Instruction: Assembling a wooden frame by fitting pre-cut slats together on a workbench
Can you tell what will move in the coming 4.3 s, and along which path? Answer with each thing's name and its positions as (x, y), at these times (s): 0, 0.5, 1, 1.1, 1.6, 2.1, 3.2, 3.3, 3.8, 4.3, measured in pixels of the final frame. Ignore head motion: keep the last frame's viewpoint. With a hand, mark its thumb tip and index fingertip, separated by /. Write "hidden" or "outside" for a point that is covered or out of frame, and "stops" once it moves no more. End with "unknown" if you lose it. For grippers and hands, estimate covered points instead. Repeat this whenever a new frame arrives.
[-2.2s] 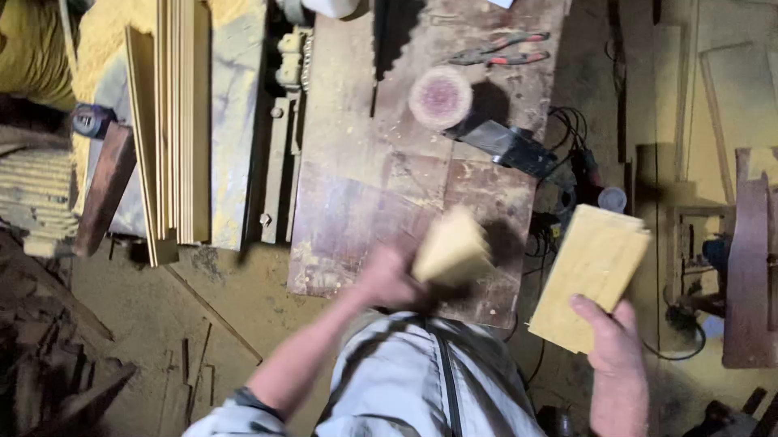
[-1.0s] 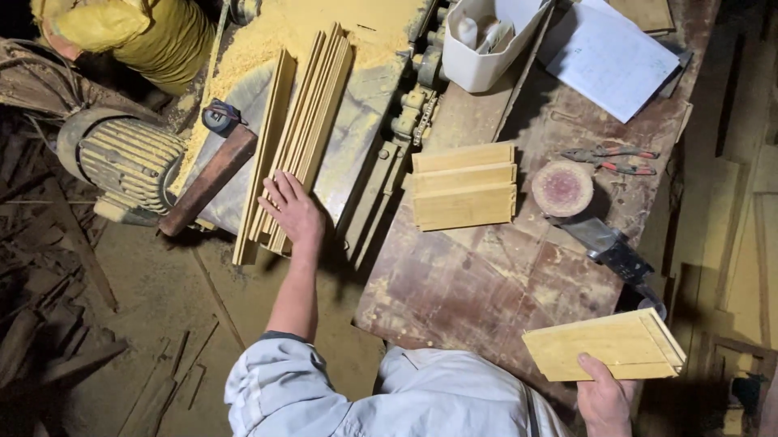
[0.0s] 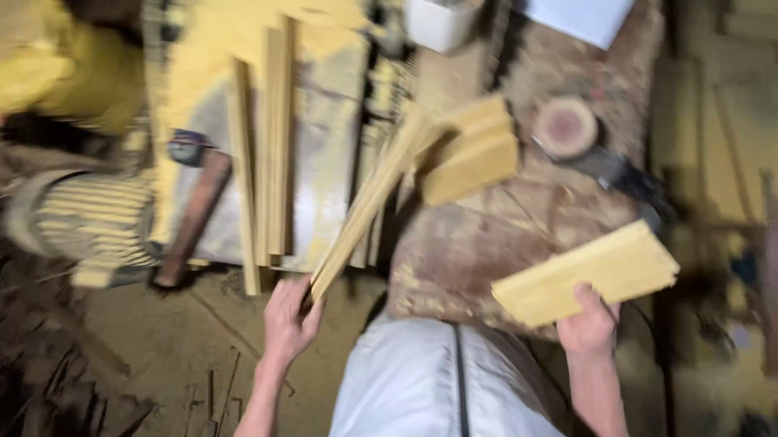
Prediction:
short wooden slat: (586, 274) (652, 273) (553, 289) (540, 295) (535, 282) (415, 253) (461, 230) (550, 231) (768, 255) (655, 257)
long grooved wooden slat: (367, 206) (503, 269) (530, 274) (530, 274) (530, 274) (530, 274) (530, 274) (530, 274) (509, 263) (487, 263)
left hand: (318, 296)/(315, 275) (470, 275)/(467, 264) (530, 328)/(535, 281) (506, 316)/(520, 307) (449, 278)/(484, 284) (423, 290)/(413, 256) (472, 271)/(465, 242) (528, 268)/(530, 238) (472, 275)/(474, 258) (459, 269)/(464, 253)
right hand: (580, 285)/(605, 250) (656, 286)/(661, 250) (551, 323)/(554, 278) (560, 315)/(556, 271) (548, 275)/(558, 247) (510, 285)/(518, 246) (467, 286)/(488, 265) (524, 276)/(527, 247) (702, 286)/(735, 247) (625, 280)/(628, 264)

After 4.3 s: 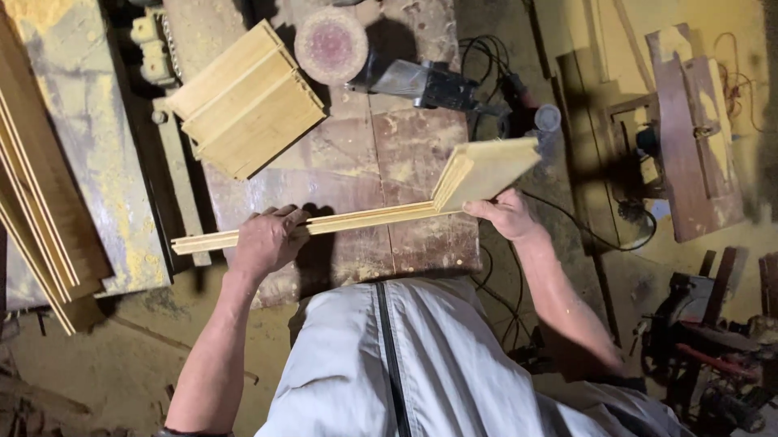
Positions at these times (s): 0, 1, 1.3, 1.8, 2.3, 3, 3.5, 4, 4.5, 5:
short wooden slat: (484, 174) (491, 227) (494, 233) (547, 210) (560, 198) (549, 208) (534, 198) (540, 204) (544, 211) (538, 208)
right hand: (461, 206)/(460, 188) (469, 217)/(457, 217) (470, 211)/(460, 209) (496, 231)/(510, 201) (522, 226)/(518, 199) (523, 236)/(507, 215) (491, 234)/(497, 202) (504, 242)/(500, 216) (534, 231)/(503, 224) (530, 231)/(498, 220)

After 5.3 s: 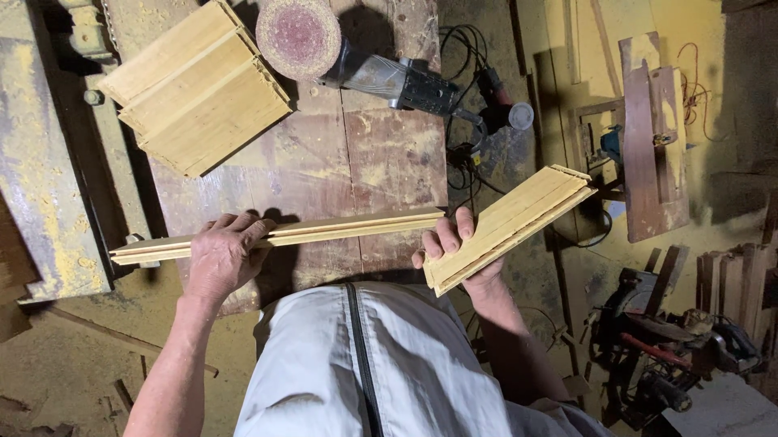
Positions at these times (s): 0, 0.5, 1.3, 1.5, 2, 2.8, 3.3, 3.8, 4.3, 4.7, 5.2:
short wooden slat: (509, 229) (504, 230) (488, 215) (475, 215) (465, 234) (450, 240) (442, 238) (449, 234) (476, 246) (430, 243) (437, 247)
left hand: (266, 247)/(270, 231) (267, 248)/(268, 231) (266, 249)/(268, 231) (266, 248)/(268, 231) (267, 246)/(270, 232) (360, 258)/(368, 214) (400, 243)/(401, 213) (382, 242)/(384, 216) (311, 228)/(306, 231) stops
right hand: (499, 254)/(469, 238) (494, 259)/(465, 242) (446, 232)/(455, 214) (439, 226)/(448, 213) (435, 241)/(437, 221) (443, 247)/(426, 221) (448, 220)/(438, 213) (431, 215)/(421, 208) (436, 203)/(426, 190) (436, 203)/(425, 201) (439, 225)/(429, 224)

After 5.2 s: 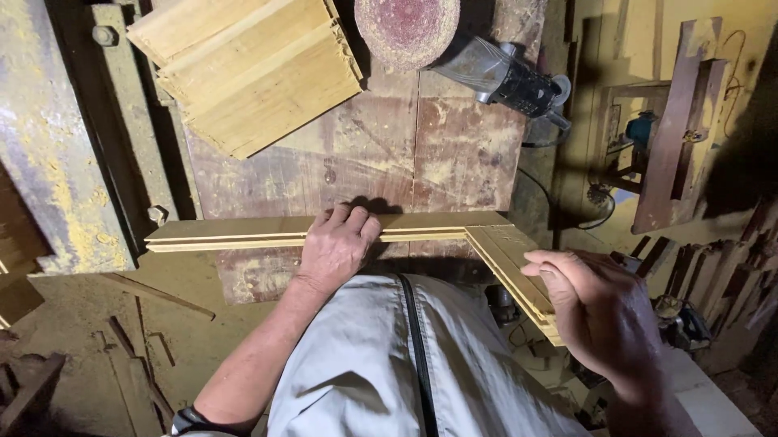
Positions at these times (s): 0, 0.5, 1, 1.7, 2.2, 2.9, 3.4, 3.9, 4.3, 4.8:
short wooden slat: (517, 269) (554, 236) (504, 161) (467, 163) (505, 234) (530, 229) (515, 236) (507, 234) (499, 242) (466, 220)
long grooved wooden slat: (328, 231) (339, 235) (342, 269) (332, 251) (319, 219) (341, 218) (312, 226) (334, 245) (352, 262) (383, 239)
dark reddish wooden block: hidden hidden hidden hidden outside outside outside outside (565, 312) (529, 283)
left hand: (367, 224)/(368, 225) (388, 241)/(370, 227) (365, 288)/(350, 254) (368, 270)/(350, 238) (352, 226)/(352, 209) (65, 208)/(32, 174) unknown
right hand: (551, 267)/(530, 258) (620, 270)/(553, 217) (526, 228)/(528, 213) (496, 225)/(496, 214) (490, 244)/(489, 218) (506, 247)/(516, 217) (487, 255)/(521, 227) (485, 243)/(503, 223) (490, 246)/(492, 234) (476, 230)/(474, 225)

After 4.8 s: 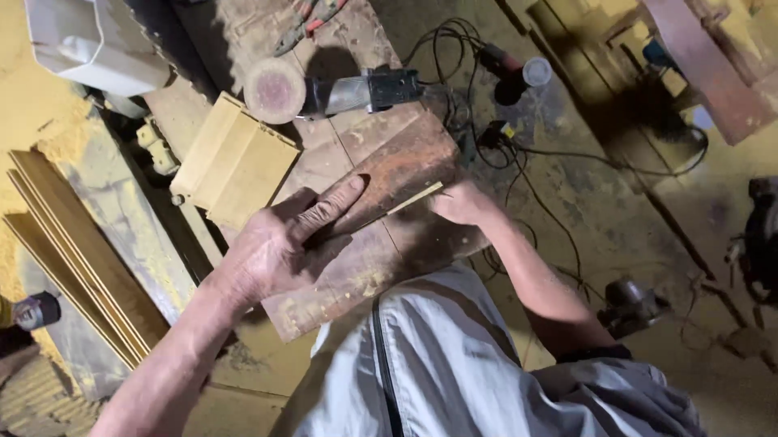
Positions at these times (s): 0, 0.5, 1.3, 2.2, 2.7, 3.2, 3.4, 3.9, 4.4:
short wooden slat: (416, 197) (417, 192) (422, 188) (352, 160) (424, 153) (433, 164) (437, 164) (440, 158) (410, 172)
short wooden slat: (255, 180) (255, 180) (255, 180) (255, 180) (255, 180) (255, 180) (255, 180) (254, 168) (237, 193)
long grooved wooden slat: (342, 234) (370, 220) (315, 245) (306, 299) (318, 238) (325, 238) (328, 237) (327, 233) (305, 243)
dark reddish wooden block: (371, 188) (336, 203) (372, 281) stops
left hand: (342, 239)/(350, 190) (311, 273)/(306, 225) (357, 282)/(354, 258) (323, 301)/(304, 277) (334, 242)/(322, 226) (340, 243)/(326, 226) (342, 242)/(328, 224) (299, 201)/(255, 171) (261, 235)/(223, 203)
right hand: (425, 199)/(429, 199) (416, 197)/(417, 182) (420, 204)/(412, 186) (400, 220)/(390, 197) (433, 180)/(430, 163) (422, 182)/(427, 159) (428, 181)/(430, 163) (440, 183)/(437, 178) (433, 216)/(433, 199)

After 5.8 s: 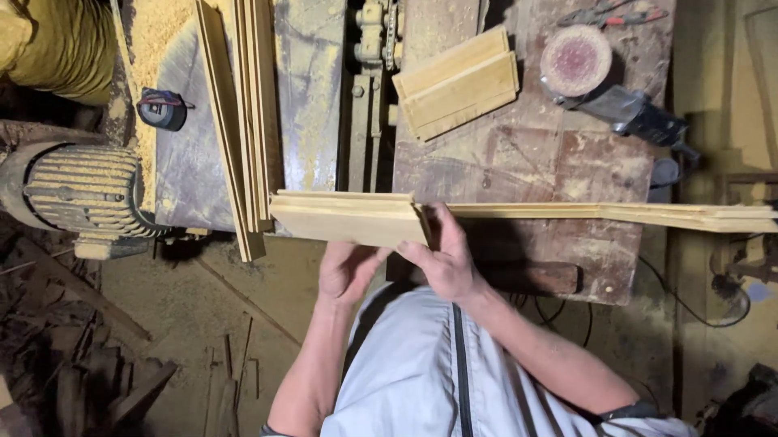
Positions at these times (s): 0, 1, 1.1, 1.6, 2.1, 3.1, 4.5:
short wooden slat: (693, 217) (668, 223) (661, 221) (637, 219) (650, 221) (638, 214) (648, 212)
short wooden slat: (350, 218) (338, 213) (327, 221) (326, 228) (334, 213) (343, 218) (355, 234)
left hand: (345, 242)/(345, 216) (339, 226)/(342, 206) (338, 234)/(339, 214) (317, 245)/(318, 218) (334, 226)/(335, 207) (338, 222)/(344, 205) (325, 160)/(356, 149)
right hand: (395, 245)/(404, 219) (427, 219)/(419, 207) (425, 219)/(419, 207) (421, 219)/(420, 208) (429, 222)/(421, 208) (385, 222)/(378, 207) (399, 231)/(386, 211)

